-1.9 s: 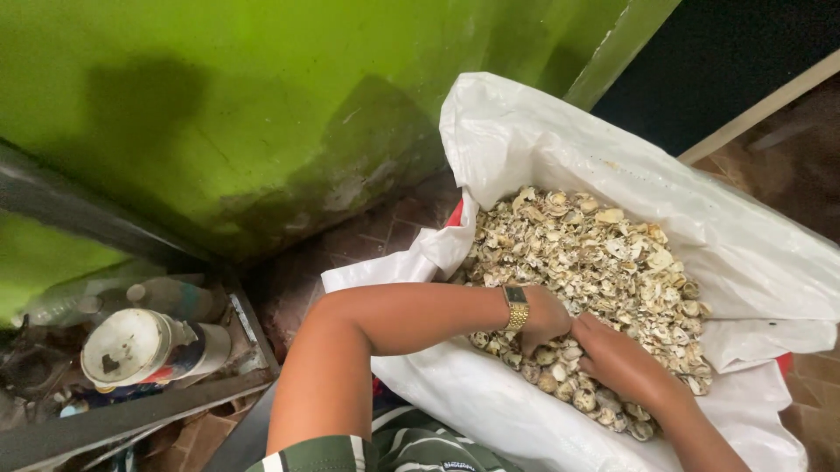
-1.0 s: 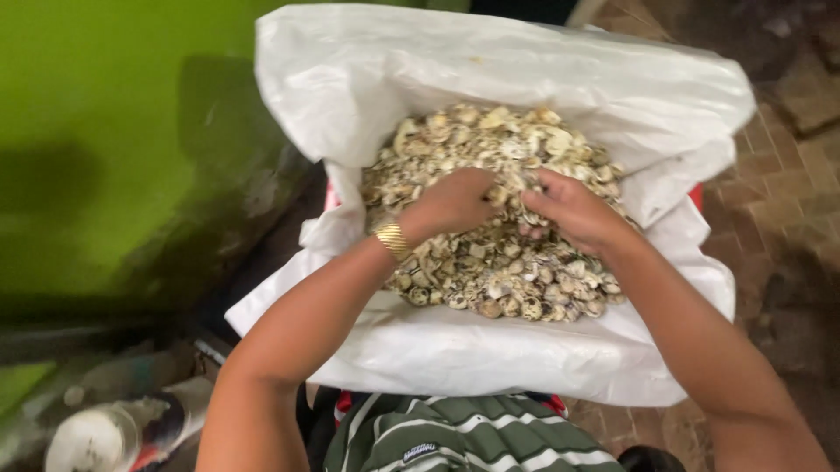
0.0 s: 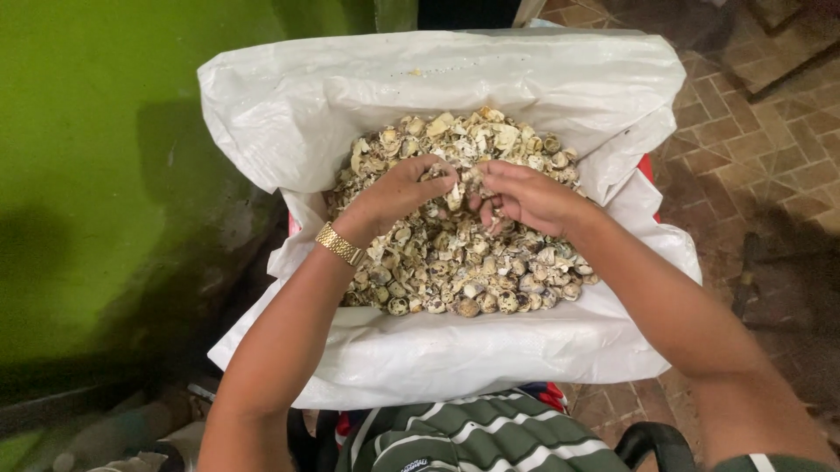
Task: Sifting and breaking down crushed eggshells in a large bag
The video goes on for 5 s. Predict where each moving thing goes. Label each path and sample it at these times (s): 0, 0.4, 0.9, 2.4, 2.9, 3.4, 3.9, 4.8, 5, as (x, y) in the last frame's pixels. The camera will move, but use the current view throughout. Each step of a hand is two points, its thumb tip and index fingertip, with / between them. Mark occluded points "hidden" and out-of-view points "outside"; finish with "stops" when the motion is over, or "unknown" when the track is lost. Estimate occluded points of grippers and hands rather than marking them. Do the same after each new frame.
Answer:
left hand: (451, 174)/(454, 177) (452, 181)/(456, 184) (448, 182)/(456, 184) (439, 173)/(448, 173) (443, 176)/(451, 177) (445, 172)/(453, 174) (442, 179)/(450, 179) (478, 193)/(474, 168) (466, 196)/(463, 173)
right hand: (487, 177)/(466, 174) (487, 174)/(481, 170) (496, 170)/(485, 165) (506, 166)/(484, 160) (500, 161)/(502, 178) (498, 171)/(500, 177) (488, 179)/(505, 191) (462, 179)/(468, 170) (455, 180)/(459, 180)

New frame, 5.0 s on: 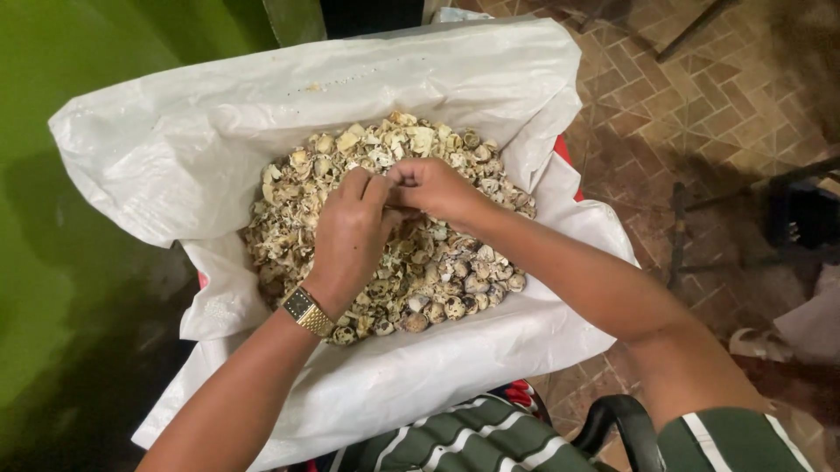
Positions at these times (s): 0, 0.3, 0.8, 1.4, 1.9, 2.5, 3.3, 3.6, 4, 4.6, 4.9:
left hand: (394, 210)/(386, 187) (375, 184)/(382, 184) (384, 188)/(388, 180) (340, 158)/(346, 183) (345, 168)/(345, 161) (358, 175)/(355, 177) (331, 175)/(335, 156) (338, 162)/(317, 185) (330, 151)/(311, 193) (324, 162)/(328, 168) (324, 162)/(326, 170)
right hand: (379, 196)/(384, 195) (389, 190)/(380, 200) (391, 187)/(388, 194) (407, 240)/(389, 229) (444, 185)/(420, 179) (424, 214)/(413, 209) (438, 151)/(415, 140) (440, 147)/(441, 154) (445, 134)/(446, 144) (435, 148)/(430, 131) (447, 129)/(435, 130)

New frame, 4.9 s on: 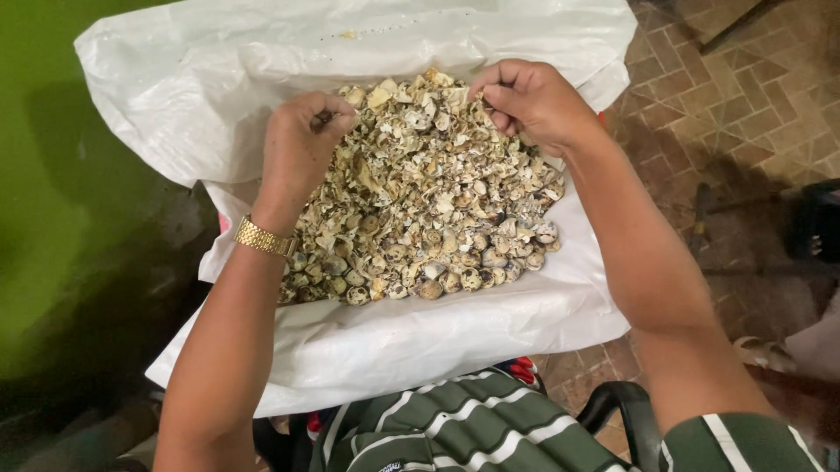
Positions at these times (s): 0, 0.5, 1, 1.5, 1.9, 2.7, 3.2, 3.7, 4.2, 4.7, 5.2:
handful of crushed eggshells: hidden hidden hidden hidden hidden (406, 153) (413, 137) (411, 135) (449, 136) (483, 112) (490, 121)
left hand: (353, 118)/(354, 127) (352, 122)/(356, 125) (352, 120)/(356, 130) (357, 121)/(355, 133) (363, 103)/(323, 151) (394, 216)/(360, 148) (410, 185)/(384, 117) (338, 172)/(360, 153) (370, 131)/(342, 163) (315, 160)/(346, 144) (333, 142)/(340, 141)
right hand: (485, 94)/(472, 94) (494, 80)/(481, 87) (476, 110)/(478, 114) (462, 126)/(472, 129) (476, 116)/(481, 125) (440, 200)/(443, 120) (415, 180)/(429, 147) (449, 122)/(452, 116) (482, 141)/(461, 128) (460, 122)/(469, 91) (518, 131)/(486, 112)

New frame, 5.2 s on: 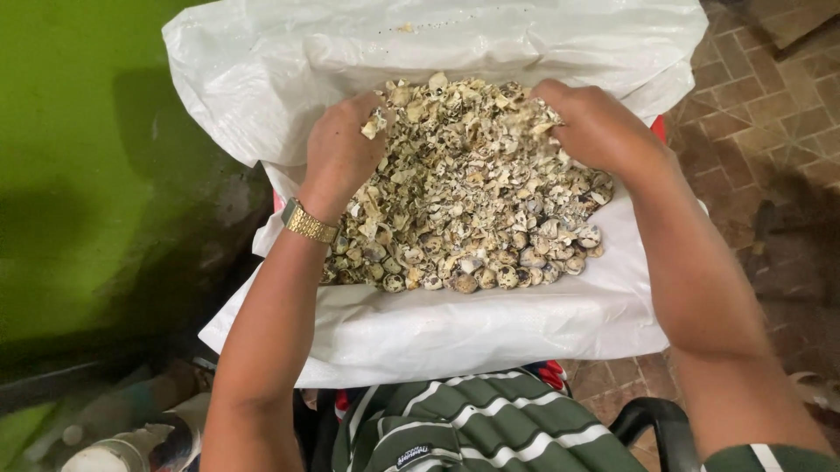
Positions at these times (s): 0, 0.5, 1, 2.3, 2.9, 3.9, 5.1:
small eggshell fragment: hidden hidden hidden hidden (455, 137) (455, 124) (469, 118)
left hand: (380, 131)/(387, 131) (453, 145)/(462, 121) (448, 137)/(442, 145) (428, 143)/(423, 140) (460, 163)/(453, 144) (445, 114)/(445, 125) (468, 116)/(463, 151)
right hand: (567, 129)/(535, 108) (516, 154)/(493, 118) (500, 154)/(488, 144) (466, 152)/(466, 138) (452, 147)/(453, 139) (450, 139)/(453, 138) (474, 116)/(469, 131)

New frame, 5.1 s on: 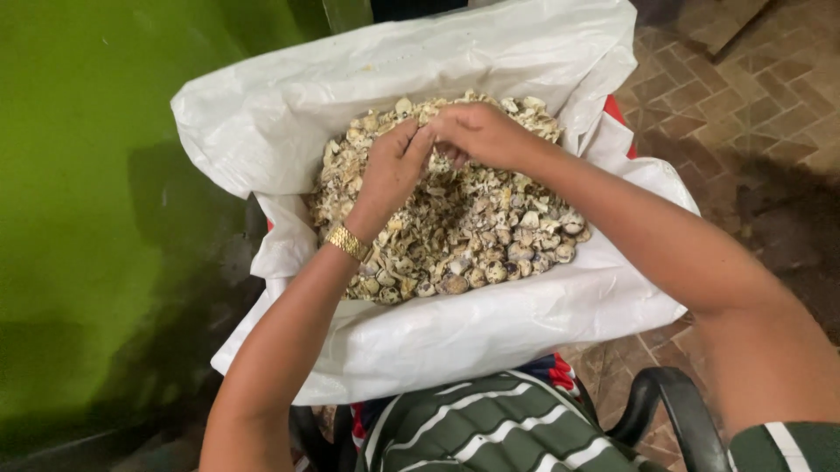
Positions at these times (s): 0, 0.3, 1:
left hand: (426, 124)/(429, 156) (423, 127)/(440, 156) (435, 161)/(426, 176)
right hand: (434, 125)/(435, 141) (435, 150)/(443, 146) (447, 135)/(455, 145)

